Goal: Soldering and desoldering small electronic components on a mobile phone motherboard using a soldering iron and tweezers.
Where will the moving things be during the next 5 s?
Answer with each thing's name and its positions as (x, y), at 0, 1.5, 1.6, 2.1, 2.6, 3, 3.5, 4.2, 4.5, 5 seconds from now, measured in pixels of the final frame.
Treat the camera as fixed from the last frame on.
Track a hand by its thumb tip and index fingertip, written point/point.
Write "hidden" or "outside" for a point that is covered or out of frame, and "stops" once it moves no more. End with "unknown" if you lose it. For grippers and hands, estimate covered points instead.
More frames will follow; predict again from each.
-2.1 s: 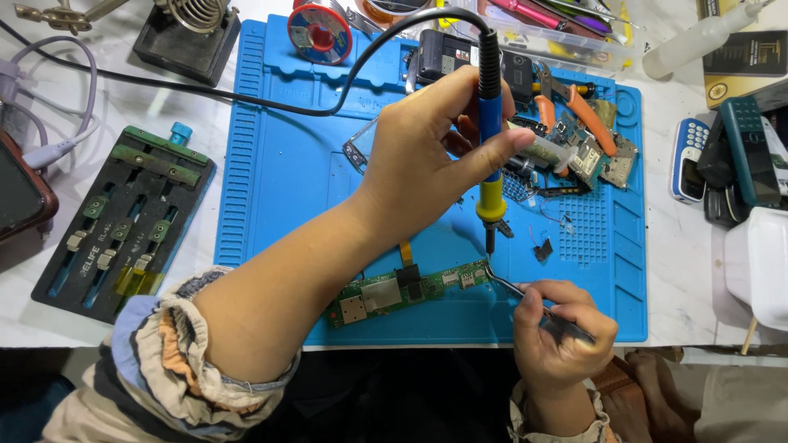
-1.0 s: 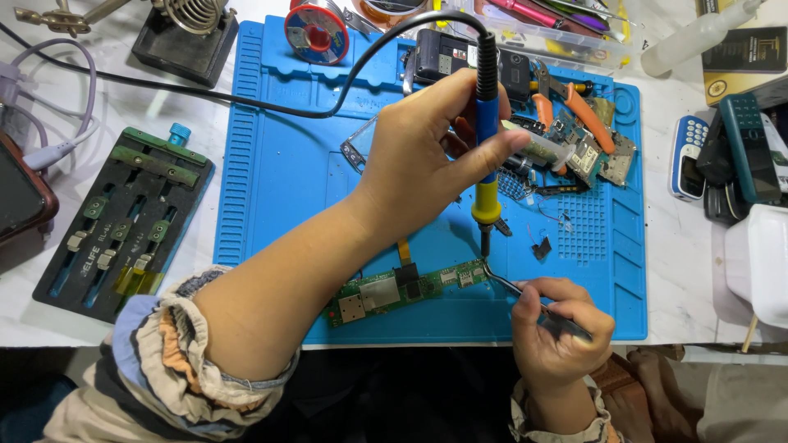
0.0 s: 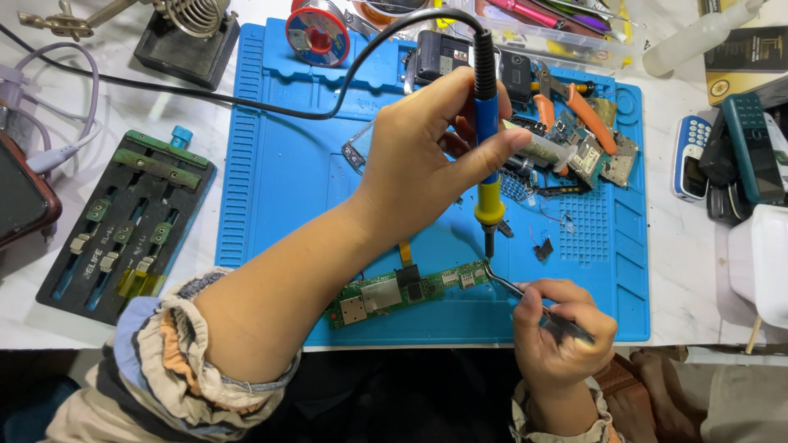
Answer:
curved metal tweezers: (542, 308) (535, 305) (535, 306) (534, 305) (534, 307) (533, 311) (559, 301) (544, 312) (541, 310) (542, 317)
left hand: (525, 137)/(503, 124) (520, 141)/(493, 127) (519, 140)/(491, 128) (513, 134)/(486, 120) (512, 127)/(487, 118) (515, 125)/(492, 116) (520, 128)/(500, 114) (533, 147)/(507, 131) stops
right hand: (528, 297)/(560, 310) (520, 295)/(553, 307) (520, 295)/(553, 307) (520, 293)/(551, 308) (521, 297)/(552, 310) (521, 302)/(541, 311) (553, 304)/(564, 301) (533, 307)/(551, 312) (531, 303)/(545, 309) (534, 310)/(551, 317)

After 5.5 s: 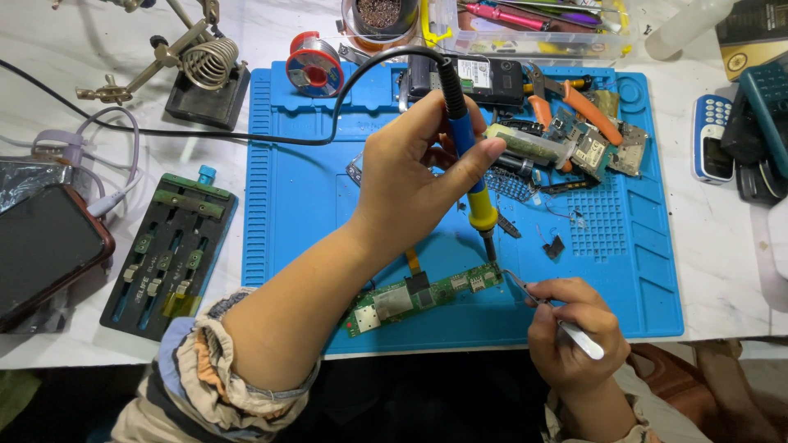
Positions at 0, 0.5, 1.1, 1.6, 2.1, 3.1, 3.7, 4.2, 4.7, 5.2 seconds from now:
blue and yellow soldering iron: (470, 165) (474, 169) (468, 164) (465, 160) (467, 161) (469, 162) (475, 172) (468, 163) (465, 159) (461, 152)
curved metal tweezers: (552, 315) (551, 315) (551, 315) (550, 333) (573, 332) (542, 331) stops
left hand: (500, 144)/(476, 140) (504, 149)/(480, 144) (496, 140)/(472, 133) (489, 134)/(469, 130) (488, 137)/(473, 122) (493, 144)/(475, 127) (498, 148)/(481, 135) (491, 140)/(474, 128) (484, 135)/(471, 123) (482, 130)/(465, 121)
right hand: (544, 308)/(560, 315) (541, 307)/(559, 313) (542, 307)/(558, 314) (541, 323)/(556, 331) (560, 337)/(582, 335) (531, 324)/(543, 331) (529, 325)/(542, 338) stops

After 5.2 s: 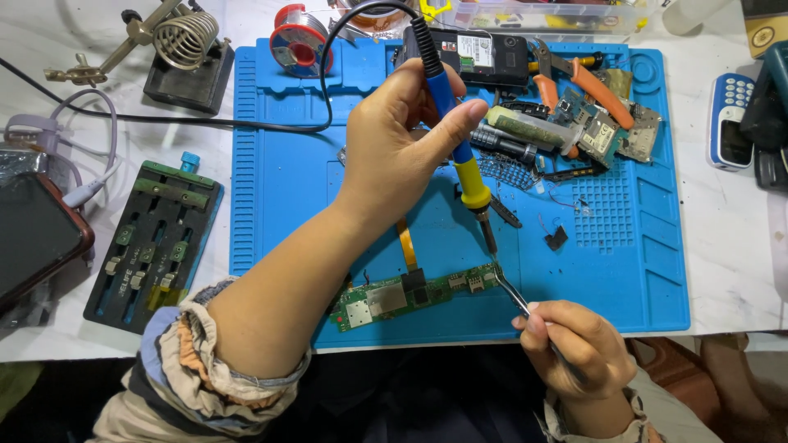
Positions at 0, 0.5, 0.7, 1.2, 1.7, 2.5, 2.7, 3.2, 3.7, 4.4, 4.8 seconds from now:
blue and yellow soldering iron: (456, 135) (464, 148) (465, 149) (466, 148) (458, 139) (458, 139) (468, 150) (463, 143) (467, 148) (470, 149) (465, 142)
left hand: (479, 111)/(461, 101) (488, 123)/(471, 108) (489, 122)/(473, 105) (490, 123)/(473, 108) (481, 119)/(465, 97) (482, 116)/(464, 101) (492, 127)/(475, 107) (488, 123)/(469, 101) (492, 126)/(474, 104) (496, 128)/(475, 109) (491, 124)/(472, 105)

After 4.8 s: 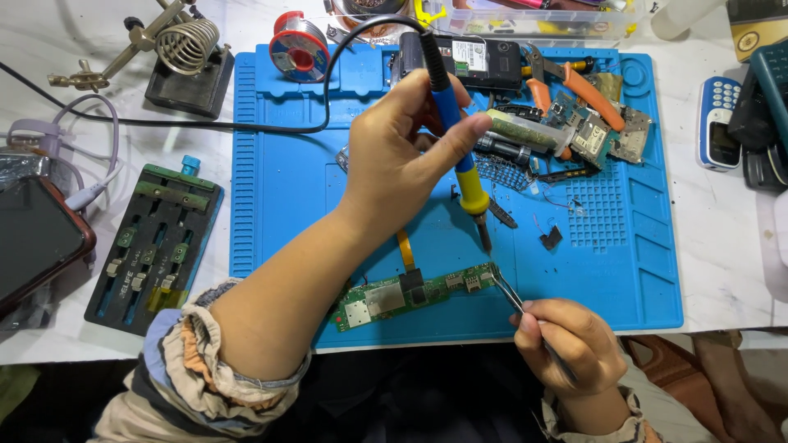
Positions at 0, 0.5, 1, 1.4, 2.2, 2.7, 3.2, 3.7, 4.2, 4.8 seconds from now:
blue and yellow soldering iron: (459, 143) (440, 133) (438, 134) (463, 161) (500, 202) (482, 204) (671, 258) (592, 229) (574, 237) (556, 249)
curved metal tweezers: (534, 326) (585, 276) (572, 256) (560, 270) (564, 261) (560, 257) (563, 262) stops
left hand: (484, 125)/(466, 107) (453, 96)/(446, 83) (451, 96)/(449, 78) (487, 131)/(466, 132) (543, 203)/(516, 185) (497, 199)/(498, 188) unknown
right hand: (525, 317)/(536, 329) (586, 279)/(604, 276) (585, 244)/(599, 242) (560, 268)/(577, 259) (556, 257)/(583, 251) (551, 256)/(575, 248) (550, 259)/(576, 253) (552, 261)/(576, 252) stops

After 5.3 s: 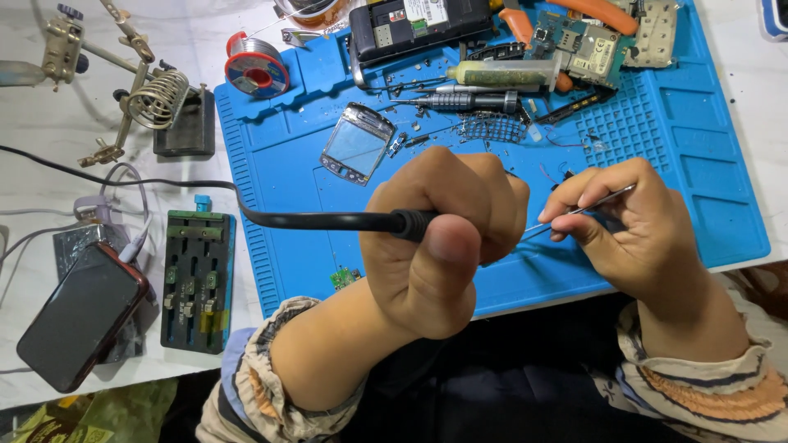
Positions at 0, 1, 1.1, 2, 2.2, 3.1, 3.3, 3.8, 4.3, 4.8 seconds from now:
blue and yellow soldering iron: (421, 226) (422, 226) (423, 227) (420, 229) (422, 231) (419, 220) (408, 218) (416, 223) (418, 225) (400, 208)
left hand: (461, 223)/(477, 240) (457, 224)/(479, 239) (458, 228)/(481, 242) (454, 230)/(478, 243) (461, 230)/(480, 244) (456, 219)/(479, 236) (446, 218)/(465, 237) (450, 231)/(473, 238) (453, 225)/(476, 240) (435, 216)/(465, 234)

